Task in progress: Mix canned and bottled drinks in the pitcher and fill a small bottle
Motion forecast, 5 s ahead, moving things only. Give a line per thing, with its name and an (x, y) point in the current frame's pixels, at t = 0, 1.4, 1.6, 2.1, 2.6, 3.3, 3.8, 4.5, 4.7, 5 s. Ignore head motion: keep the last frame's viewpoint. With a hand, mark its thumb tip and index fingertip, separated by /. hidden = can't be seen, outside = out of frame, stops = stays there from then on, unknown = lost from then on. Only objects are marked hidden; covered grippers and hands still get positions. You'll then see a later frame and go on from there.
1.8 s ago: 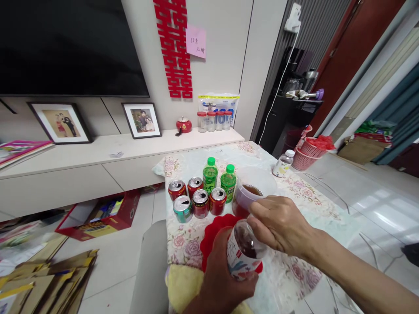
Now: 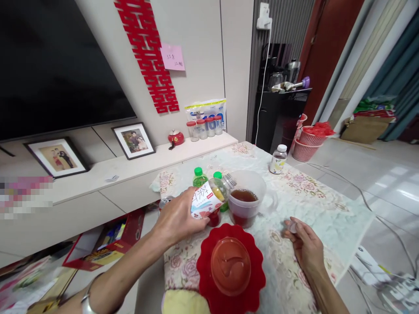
clear tea bottle with red and blue fruit label: (209, 196) (211, 189) (211, 189) (212, 188) (213, 186) (215, 185) (221, 184) (230, 183) (235, 184) (238, 185)
left hand: (204, 217)/(201, 198) (201, 207)/(199, 190) (200, 206)/(199, 188) (200, 205)/(198, 188) (199, 205)/(199, 186) (199, 200)/(204, 181) unknown

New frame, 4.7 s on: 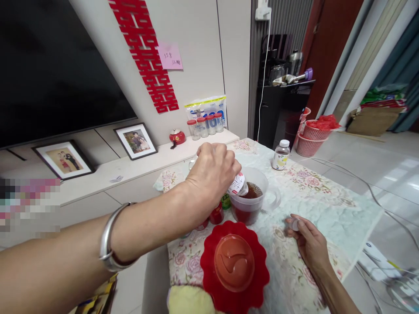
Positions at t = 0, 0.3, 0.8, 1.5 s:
clear tea bottle with red and blue fruit label: (236, 181) (239, 182) (228, 182) (223, 255)
white bottle cap: (295, 225) (295, 225) (297, 225) (255, 232)
left hand: (214, 173)/(226, 166) (220, 169)/(231, 165) (213, 198)/(214, 180) (218, 288)/(225, 245)
right hand: (298, 221)/(293, 217) (298, 221)/(293, 217) (299, 221)/(294, 217) (255, 244)/(242, 220)

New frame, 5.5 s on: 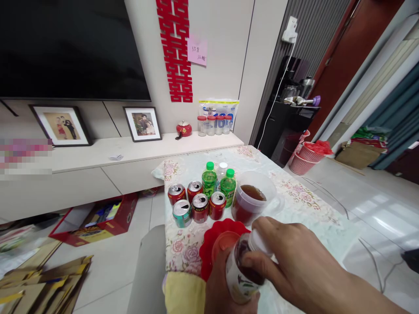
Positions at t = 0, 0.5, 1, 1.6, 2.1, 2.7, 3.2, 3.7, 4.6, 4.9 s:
clear tea bottle with yellow lemon label: (245, 269) (235, 273) (230, 266) (221, 249) (218, 204) (221, 192) (221, 190) (221, 191) (223, 188) (224, 187)
white bottle cap: (260, 240) (242, 236) (244, 235) (323, 189) (288, 233) stops
right hand: (243, 252)/(265, 253) (236, 239)/(244, 241) (244, 241)/(228, 243) (327, 187)/(315, 179) (293, 230)/(290, 228) (294, 230)/(289, 227) stops

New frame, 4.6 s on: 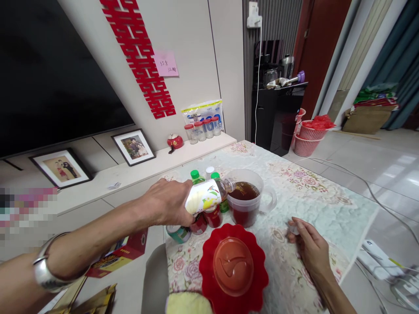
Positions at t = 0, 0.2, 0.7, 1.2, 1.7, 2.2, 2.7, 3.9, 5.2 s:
clear tea bottle with yellow lemon label: (206, 195) (207, 195) (207, 193) (211, 186) (215, 178) (223, 169) (229, 170) (211, 190) (227, 269)
white bottle cap: (293, 228) (294, 228) (293, 228) (294, 227) (294, 228) (294, 228) (294, 227) (295, 229) (249, 244)
right hand: (296, 223)/(292, 219) (297, 223)/(292, 219) (297, 223)/(292, 220) (297, 223)/(292, 219) (297, 223)/(293, 219) (298, 223)/(292, 219) (298, 223)/(293, 220) (299, 224)/(292, 218) (244, 250)/(245, 242)

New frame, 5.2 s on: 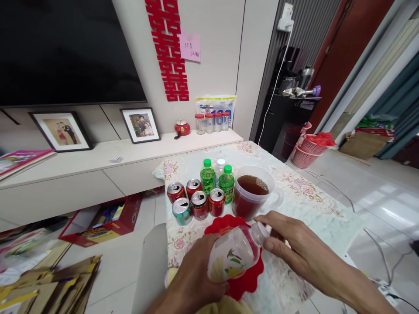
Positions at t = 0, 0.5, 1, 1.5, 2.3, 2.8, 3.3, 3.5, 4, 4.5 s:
clear tea bottle with yellow lemon label: (234, 252) (235, 262) (268, 137) (239, 167) (236, 173) stops
white bottle cap: (261, 232) (260, 242) (306, 120) (241, 159) (238, 166) stops
round orange pitcher lid: (226, 232) (226, 232) (226, 232) (226, 232) (226, 232) (226, 232) (226, 232) (219, 244) (208, 244) (217, 237)
left hand: (220, 282)/(226, 242) (223, 289)/(226, 248) (206, 250)/(197, 228) (204, 250)/(201, 232) (205, 245)/(205, 235) (202, 244)/(203, 237) (201, 245)/(202, 237) (200, 245)/(202, 237) (197, 245)/(200, 235) (211, 242)/(218, 234)
right hand: (258, 236)/(255, 231) (257, 248)/(254, 244) (297, 123)/(301, 112) (238, 162)/(241, 159) (240, 243)/(238, 255) (235, 251)/(232, 252) (234, 252)/(227, 251) (229, 270)/(230, 271) (233, 263)/(237, 271) (251, 230)/(253, 237)

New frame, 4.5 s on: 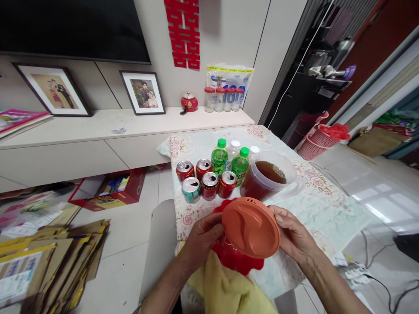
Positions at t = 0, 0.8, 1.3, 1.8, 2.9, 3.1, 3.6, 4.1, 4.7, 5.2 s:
round orange pitcher lid: (251, 227) (258, 223) (312, 180) (275, 163) (271, 165) (271, 165) (271, 167) (276, 168) (282, 171) (269, 167)
clear plastic pitcher: (266, 177) (266, 177) (266, 177) (266, 177) (266, 177) (266, 177) (265, 181) (268, 181) (272, 183) (263, 183)
left hand: (225, 223)/(230, 215) (245, 245)/(239, 239) (239, 233)/(247, 217) (250, 204)/(252, 177) (258, 203)/(255, 173) (258, 204)/(256, 174) (261, 206)/(256, 173) (270, 197)/(258, 167) (277, 200)/(264, 169) (261, 197)/(252, 168)
right hand: (273, 219)/(270, 224) (255, 231)/(258, 227) (317, 188)/(314, 183) (279, 162)/(280, 165) (275, 166)/(275, 165) (276, 166)/(276, 166) (276, 168)/(280, 168) (285, 172)/(285, 169) (290, 176)/(290, 174) (276, 168)/(275, 169)

